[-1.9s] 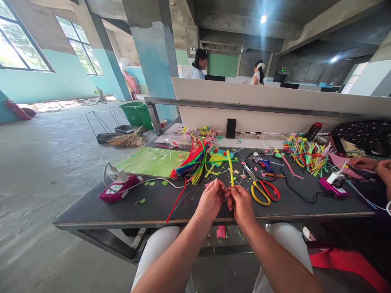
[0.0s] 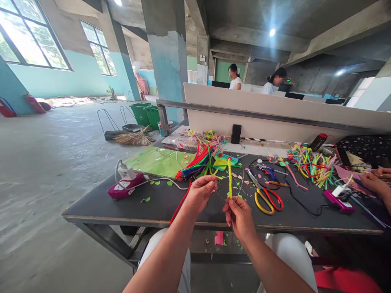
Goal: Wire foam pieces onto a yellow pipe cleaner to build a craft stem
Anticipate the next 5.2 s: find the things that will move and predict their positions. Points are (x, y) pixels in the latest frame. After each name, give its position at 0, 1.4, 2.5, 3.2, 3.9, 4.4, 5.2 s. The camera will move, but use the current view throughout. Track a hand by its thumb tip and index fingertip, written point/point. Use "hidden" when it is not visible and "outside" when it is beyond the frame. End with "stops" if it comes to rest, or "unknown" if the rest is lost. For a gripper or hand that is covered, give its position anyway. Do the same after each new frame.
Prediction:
yellow pipe cleaner stem with thin wires: (230, 178) (235, 175) (238, 177) (238, 180) (245, 184) (248, 188) (255, 194)
left hand: (214, 184)/(216, 178) (237, 195)/(238, 198) (239, 197)/(237, 202) (241, 200)/(240, 204) (249, 205)/(246, 210) (250, 209)/(248, 214) (255, 216)/(252, 222)
right hand: (231, 199)/(228, 202) (234, 196)/(232, 189) (249, 186)/(246, 189) (250, 186)/(248, 194) (261, 183)/(260, 179) (263, 180)/(262, 173) (266, 175)/(257, 175)

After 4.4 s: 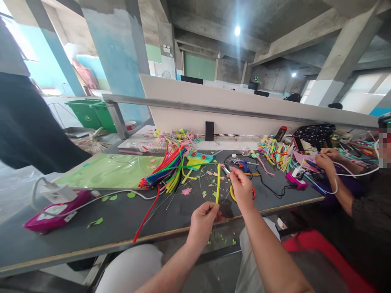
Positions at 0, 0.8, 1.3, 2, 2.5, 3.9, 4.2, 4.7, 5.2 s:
yellow pipe cleaner stem with thin wires: (218, 185) (225, 190) (224, 190) (208, 180) (209, 179) (213, 182) (211, 181) (210, 181) (219, 180)
left hand: (221, 205)/(220, 211) (226, 211)/(224, 217) (225, 211)/(223, 216) (213, 201)/(213, 205) (210, 200)/(211, 205) (216, 204)/(214, 210) (215, 203)/(213, 209) (214, 203)/(213, 209) (217, 205)/(220, 204)
right hand: (231, 174)/(230, 168) (234, 169)/(226, 170) (224, 169)/(222, 170) (235, 170)/(230, 170) (219, 191)/(218, 194) (224, 191)/(225, 191) (221, 195)/(221, 194) (218, 196)/(219, 200) (214, 201)/(211, 200)

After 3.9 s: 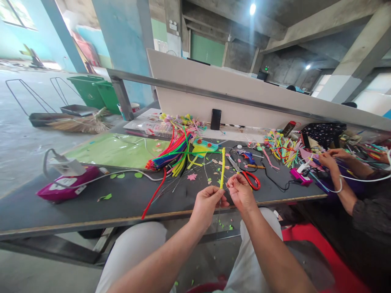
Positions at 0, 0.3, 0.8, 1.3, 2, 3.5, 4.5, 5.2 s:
yellow pipe cleaner stem with thin wires: (223, 168) (222, 168) (220, 168) (229, 168) (227, 168) (211, 178) (211, 179) (210, 181)
left hand: (226, 190)/(223, 196) (225, 189)/(222, 195) (225, 189)/(222, 195) (226, 191)/(228, 191) (213, 182)/(213, 178) (194, 170)/(195, 165) (193, 170)/(196, 168) (191, 170)/(193, 169)
right hand: (234, 179)/(235, 179) (231, 182)/(230, 181) (228, 183)/(228, 187) (223, 187)/(220, 186) (221, 190)/(219, 191) (210, 198)/(213, 204) stops

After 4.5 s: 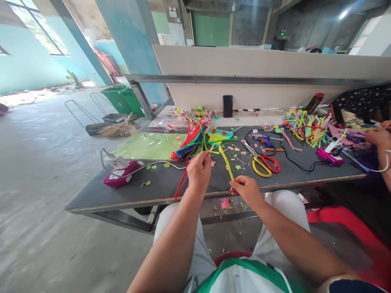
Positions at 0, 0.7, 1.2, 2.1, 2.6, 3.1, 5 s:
yellow pipe cleaner stem with thin wires: (227, 164) (227, 166) (227, 165) (226, 166) (224, 166) (225, 166) (224, 146)
left hand: (210, 156)/(212, 154) (208, 156)/(210, 155) (207, 156)/(210, 155) (207, 155)/(205, 163) (216, 148)/(218, 148) (222, 148)/(225, 147) (226, 168)/(226, 172)

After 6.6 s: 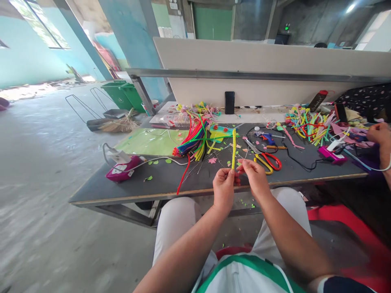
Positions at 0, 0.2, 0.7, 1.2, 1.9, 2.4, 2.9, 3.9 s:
yellow pipe cleaner stem with thin wires: (234, 150) (234, 150) (243, 154) (245, 156) (244, 155) (232, 149) (229, 151) (229, 153)
left hand: (234, 170)/(234, 174) (235, 170)/(234, 174) (242, 174)/(240, 178) (244, 176)/(241, 180) (241, 175)/(240, 179) (232, 172)/(234, 172) (219, 165)/(220, 160) (218, 163)/(222, 161)
right hand: (244, 161)/(239, 161) (236, 166)/(234, 168) (254, 157)/(252, 160) (259, 154)/(256, 154) (264, 151)/(261, 147) (233, 169)/(230, 165) (234, 169)/(231, 170) (230, 174)/(232, 176)

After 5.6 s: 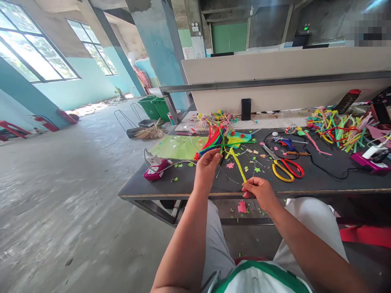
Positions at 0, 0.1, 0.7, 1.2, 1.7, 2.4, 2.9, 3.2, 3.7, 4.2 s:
yellow pipe cleaner stem with thin wires: (239, 165) (239, 165) (244, 167) (257, 157) (253, 159) (258, 157) (255, 157) (253, 158) (251, 160) (253, 161)
left hand: (222, 153)/(223, 151) (228, 149)/(229, 149) (242, 146)/(240, 148) (240, 155)/(242, 156) (240, 167)/(242, 171) (248, 174)/(249, 172) (256, 180)/(256, 185) (253, 180)/(253, 185) stops
right hand: (243, 183)/(245, 186) (244, 183)/(245, 187) (247, 185)/(248, 189) (257, 179)/(256, 181) (254, 179)/(254, 180) (256, 177)/(255, 178) (255, 177)/(251, 176) (254, 178)/(251, 174) (262, 173)/(258, 173) (260, 173)/(260, 172)

